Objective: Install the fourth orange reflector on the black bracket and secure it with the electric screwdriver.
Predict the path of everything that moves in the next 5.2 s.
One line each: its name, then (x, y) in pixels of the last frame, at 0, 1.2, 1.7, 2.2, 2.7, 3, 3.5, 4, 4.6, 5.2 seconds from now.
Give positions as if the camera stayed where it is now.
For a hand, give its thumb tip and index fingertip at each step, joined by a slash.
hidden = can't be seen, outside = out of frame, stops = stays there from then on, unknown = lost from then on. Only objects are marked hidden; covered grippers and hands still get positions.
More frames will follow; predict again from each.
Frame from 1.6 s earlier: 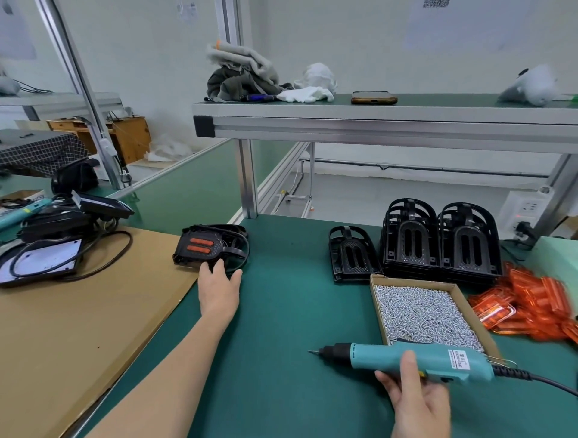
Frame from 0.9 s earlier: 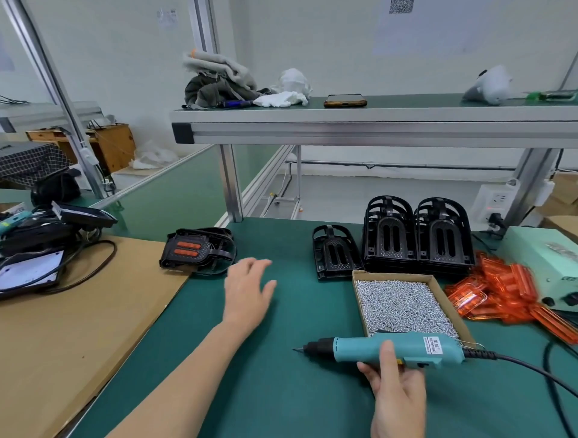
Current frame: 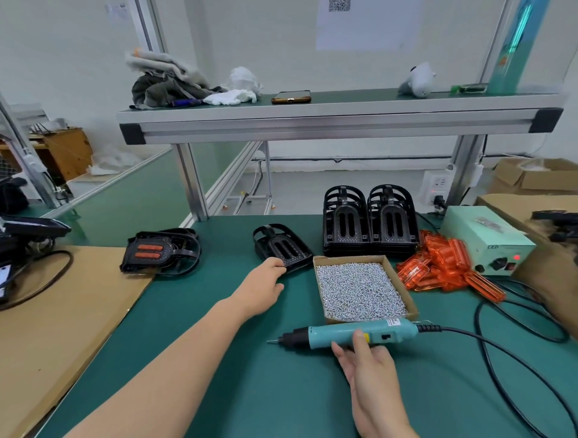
teal electric screwdriver: (352, 333) (363, 347) (372, 362) stops
black plastic bracket: (283, 247) (282, 274) (281, 279) (303, 342) (314, 379) (321, 395) (324, 405) (325, 401) (325, 404) (311, 413)
orange reflector: hidden hidden hidden hidden hidden (496, 299) (496, 299) (480, 281) (433, 273) (307, 349)
left hand: (280, 280)/(284, 264) (263, 296)/(264, 281) (246, 287)/(254, 291) (260, 343)/(268, 350) (263, 366)/(238, 394) (267, 387)/(244, 401) (273, 396)/(246, 412) (274, 394)/(250, 411) (277, 385)/(250, 411) (301, 378)/(291, 342)
right hand: (357, 327)/(349, 334) (342, 355)/(355, 349) (341, 362)/(343, 354) (366, 347)/(368, 330) (363, 363)/(362, 365) (370, 377)/(374, 377) (406, 344)/(406, 339) (476, 291)/(496, 286) (433, 275)/(429, 271) (324, 341)/(307, 334)

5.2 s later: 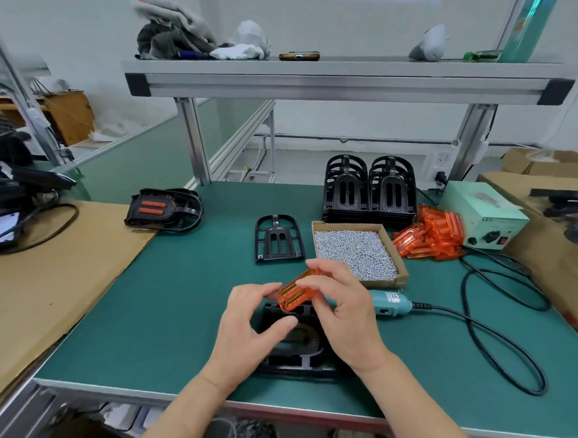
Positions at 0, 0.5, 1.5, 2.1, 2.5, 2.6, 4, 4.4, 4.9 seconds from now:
teal electric screwdriver: (375, 303) (375, 303) (375, 303) (375, 303) (375, 303) (375, 303) (382, 251) (407, 253) (443, 233)
black plastic bracket: (303, 343) (303, 343) (303, 343) (303, 343) (303, 343) (303, 343) (303, 343) (303, 343) (332, 335)
orange reflector: (300, 290) (289, 293) (303, 287) (277, 327) (279, 333) (280, 332) (329, 321) stops
left hand: (292, 318)/(285, 288) (290, 312)/(280, 291) (278, 304)/(277, 295) (252, 299)/(256, 293) (265, 309)/(269, 306) (271, 314)/(273, 310) (351, 264)/(336, 251) (366, 314)/(341, 246) (338, 375)/(341, 289)
right hand: (316, 291)/(301, 281) (312, 298)/(296, 266) (308, 279)/(298, 264) (273, 309)/(266, 312) (279, 315)/(279, 321) (281, 317)/(278, 319) (375, 257)/(358, 268) (400, 239)/(394, 235) (432, 216)/(427, 222)

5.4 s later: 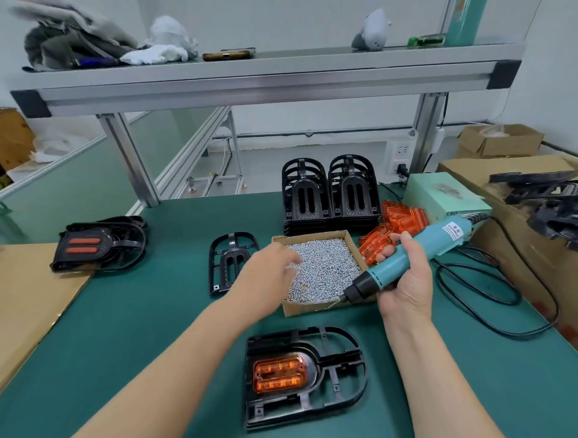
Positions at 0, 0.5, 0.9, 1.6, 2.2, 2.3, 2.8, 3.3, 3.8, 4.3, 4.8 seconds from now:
teal electric screwdriver: (411, 256) (410, 255) (410, 256) (414, 262) (415, 265) (413, 267) (410, 275) (403, 278) (392, 275) (382, 271) (336, 300)
small silver screw: hidden hidden hidden (315, 263) (314, 320) (313, 320) (309, 319) (305, 318) (300, 316) (294, 328) (299, 369)
left hand: (294, 266)/(302, 259) (337, 281)/(328, 255) (330, 273)/(324, 261) (309, 261)/(312, 258) (315, 330)/(312, 320) (314, 332)/(312, 321) (310, 329)/(306, 318) (308, 328)/(301, 323) (297, 321)/(293, 297) (295, 331)/(292, 291) (300, 406)/(282, 319)
right hand: (396, 231)/(392, 236) (403, 229)/(394, 235) (402, 229)/(393, 236) (402, 230)/(397, 239) (392, 225)/(393, 231) (392, 226)/(392, 232) (388, 229)/(391, 235) (382, 227)/(388, 237) (374, 229)/(375, 238) (364, 226)/(371, 238) (322, 255)/(330, 262)

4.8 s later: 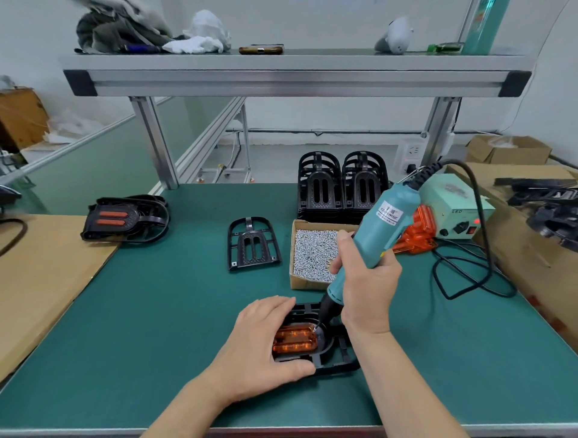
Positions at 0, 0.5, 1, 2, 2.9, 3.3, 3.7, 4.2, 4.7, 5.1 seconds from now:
teal electric screwdriver: (371, 242) (364, 241) (350, 243) (395, 233) (404, 245) (404, 245) (394, 232) (370, 228) (367, 230) (366, 240)
small silver screw: hidden hidden hidden hidden hidden (312, 254) (285, 295) (282, 301) stops
left hand: (312, 365)/(296, 294) (313, 365)/(295, 294) (312, 365)/(296, 295) (319, 356)/(301, 291) (316, 266)/(319, 268) (308, 258)/(310, 252) (286, 294)/(288, 292) (284, 313)/(282, 301) (281, 313)/(278, 304) (277, 309)/(276, 302)
right hand: (341, 233)/(347, 240) (332, 234)/(338, 243) (319, 237)/(324, 249) (366, 216)/(365, 227) (382, 222)/(383, 234) (384, 220)/(385, 231) (375, 205)/(376, 219) (351, 203)/(354, 214) (347, 205)/(346, 221) (351, 213)/(354, 223)

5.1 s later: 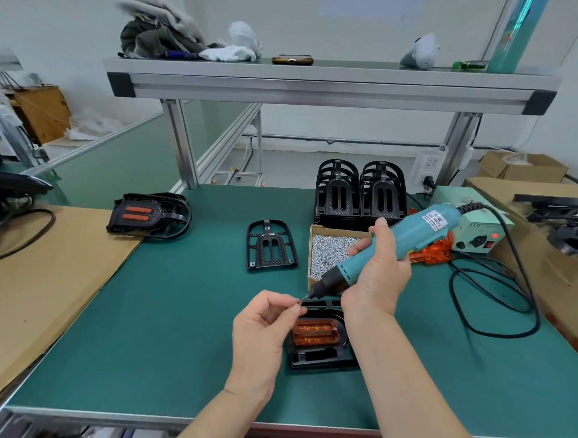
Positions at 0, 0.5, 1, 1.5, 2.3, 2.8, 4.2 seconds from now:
teal electric screwdriver: (388, 247) (383, 243) (353, 241) (339, 240) (345, 243) (429, 269) (432, 279)
black plastic bracket: (331, 334) (331, 334) (332, 336) (332, 336) (332, 336) (334, 331) (339, 294)
orange reflector: (316, 332) (316, 332) (316, 332) (316, 332) (316, 332) (316, 332) (317, 291)
left hand: (298, 310)/(299, 302) (296, 320)/(283, 275) (316, 373)/(281, 277) (315, 371)/(277, 277) (315, 369)/(279, 278) (308, 362)/(292, 286) (299, 276)/(317, 236)
right hand: (375, 220)/(376, 230) (365, 220)/(369, 234) (323, 230)/(328, 243) (308, 233)/(312, 248) (313, 234)/(316, 248) (446, 245)/(422, 253) (445, 262)/(421, 269)

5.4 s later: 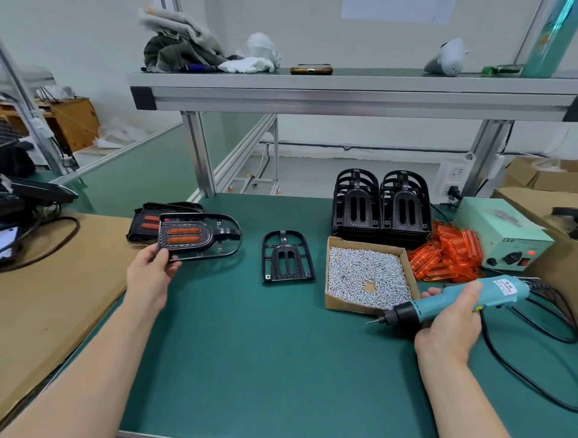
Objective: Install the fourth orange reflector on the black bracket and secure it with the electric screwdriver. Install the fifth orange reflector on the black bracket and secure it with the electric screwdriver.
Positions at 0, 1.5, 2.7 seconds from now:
teal electric screwdriver: (458, 301) (443, 285) (455, 302)
black plastic bracket: (199, 236) (167, 233) (171, 234)
orange reflector: (184, 235) (152, 234) (157, 234)
left hand: (167, 251)/(168, 243) (201, 254)/(177, 241) (232, 261)/(232, 273)
right hand: (474, 280)/(452, 287) (453, 269)/(437, 280) (479, 283)/(457, 288)

